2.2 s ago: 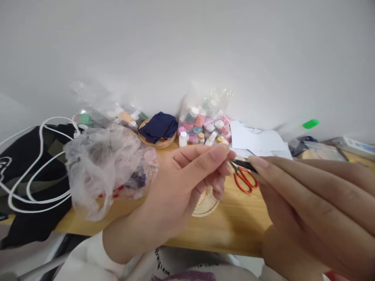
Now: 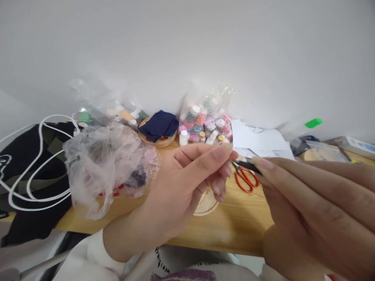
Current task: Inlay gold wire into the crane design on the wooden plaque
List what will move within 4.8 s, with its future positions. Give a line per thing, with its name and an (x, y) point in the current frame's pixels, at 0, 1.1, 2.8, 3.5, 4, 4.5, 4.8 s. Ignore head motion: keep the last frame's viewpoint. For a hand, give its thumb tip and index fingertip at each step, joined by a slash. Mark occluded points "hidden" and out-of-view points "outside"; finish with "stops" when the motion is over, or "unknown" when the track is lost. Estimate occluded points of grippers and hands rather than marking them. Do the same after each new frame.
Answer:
black tweezers: (248, 165) (248, 165) (226, 168) (231, 172) (194, 234) (190, 235) (188, 245)
left hand: (238, 143)/(238, 164) (256, 151)/(245, 157) unknown
right hand: (267, 201)/(260, 169) (273, 186)/(262, 169) (224, 167)/(220, 167) (226, 173)/(221, 170) (199, 236)/(192, 236) (196, 239)/(190, 239) (194, 247)/(188, 247)

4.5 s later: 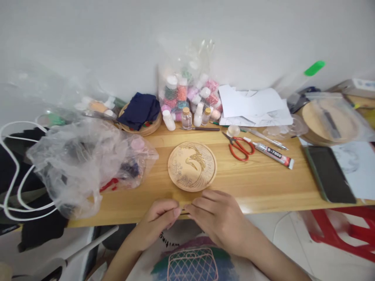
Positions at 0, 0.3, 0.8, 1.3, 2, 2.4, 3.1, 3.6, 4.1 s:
black tweezers: (186, 212) (184, 220) (214, 190) (217, 137) (219, 143) (219, 144) (221, 144) hidden hidden
left hand: (182, 206)/(167, 226) (178, 214)/(165, 233) (131, 229)/(124, 250) (120, 251)/(122, 254) (159, 141)/(161, 141) (161, 138)/(159, 140) (170, 141)/(168, 144) (209, 148)/(207, 151) (172, 181)/(168, 189)
right hand: (190, 214)/(187, 214) (189, 221)/(185, 221) (210, 191)/(205, 187) (215, 138)/(213, 137) (218, 143)/(215, 144) (218, 144)/(216, 146) (213, 143)/(213, 141) (209, 149)/(209, 148) (211, 147)/(211, 149)

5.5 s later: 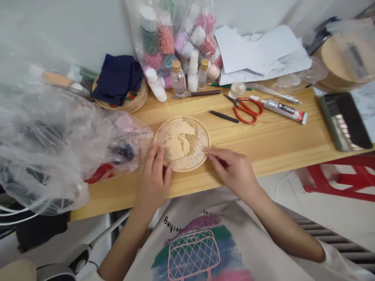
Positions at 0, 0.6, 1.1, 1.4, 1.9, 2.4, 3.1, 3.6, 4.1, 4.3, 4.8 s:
round wooden crane plaque: (182, 144) (182, 144) (182, 144) (182, 144) (191, 142) (202, 139) (202, 143) stops
thin gold wire: (206, 151) (213, 152) (211, 165) (214, 154) hidden hidden hidden (198, 171) (203, 171) stops
left hand: (171, 165)/(167, 148) (179, 165)/(179, 154) (208, 165)/(212, 165) (200, 173)/(200, 179) (176, 166)/(175, 174) (188, 183)/(184, 181) (198, 220)/(197, 219) (194, 176)/(195, 174) (197, 177)/(200, 174) (195, 173)/(197, 175) (195, 173)/(199, 175)
right hand: (211, 157)/(203, 154) (218, 158)/(212, 153) (215, 171)/(209, 167) (219, 158)/(213, 155) (217, 155)/(211, 155) (194, 171)/(184, 172) (200, 204)/(198, 211) (202, 168)/(201, 175) (206, 169)/(206, 178) (210, 168)/(204, 169) (209, 171)/(204, 171)

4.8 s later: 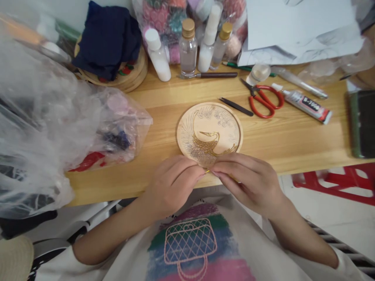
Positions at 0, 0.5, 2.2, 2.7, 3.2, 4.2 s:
black tweezers: (237, 107) (237, 107) (249, 72) (241, 69) hidden hidden
thin gold wire: (209, 171) (207, 149) hidden hidden hidden hidden
left hand: (201, 173)/(205, 174) (198, 148)/(201, 150) unknown
right hand: (217, 171)/(210, 171) (220, 137)/(215, 140) (242, 61)/(235, 66) (234, 73)/(229, 74) unknown

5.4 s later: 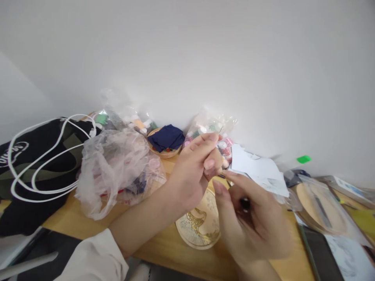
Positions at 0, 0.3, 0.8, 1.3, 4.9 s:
black tweezers: (245, 205) (243, 222) (239, 230) (236, 248) (216, 184)
left hand: (217, 135)/(216, 144) (224, 137)/(226, 148) (222, 135)/(225, 146) (222, 135)/(226, 146) (220, 138)/(222, 147)
right hand: (214, 186)/(220, 173) (214, 182)/(214, 175) (217, 189)/(213, 182) (219, 191)/(209, 191) (230, 193)/(215, 182)

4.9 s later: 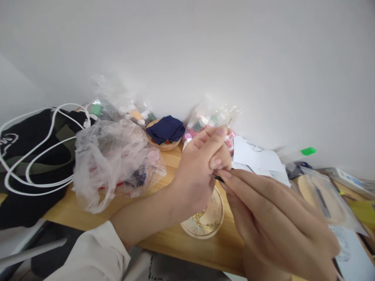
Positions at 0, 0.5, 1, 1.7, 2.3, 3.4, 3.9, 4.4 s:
black tweezers: (220, 179) (231, 183) (226, 172) (223, 187) (227, 173) (225, 174) (227, 175) (226, 171)
left hand: (225, 128)/(227, 139) (224, 128)/(228, 140) (224, 128)/(223, 144) (227, 128)/(229, 142) (226, 128)/(230, 144) (226, 129)/(228, 146) (226, 127)/(222, 148) (228, 129)/(217, 152)
right hand: (236, 188)/(220, 177) (245, 194)/(229, 183) (237, 175)/(228, 171) (233, 187)/(225, 188) (234, 175)/(227, 178) (240, 174)/(229, 179) (241, 175)/(229, 178) (239, 172)/(231, 174)

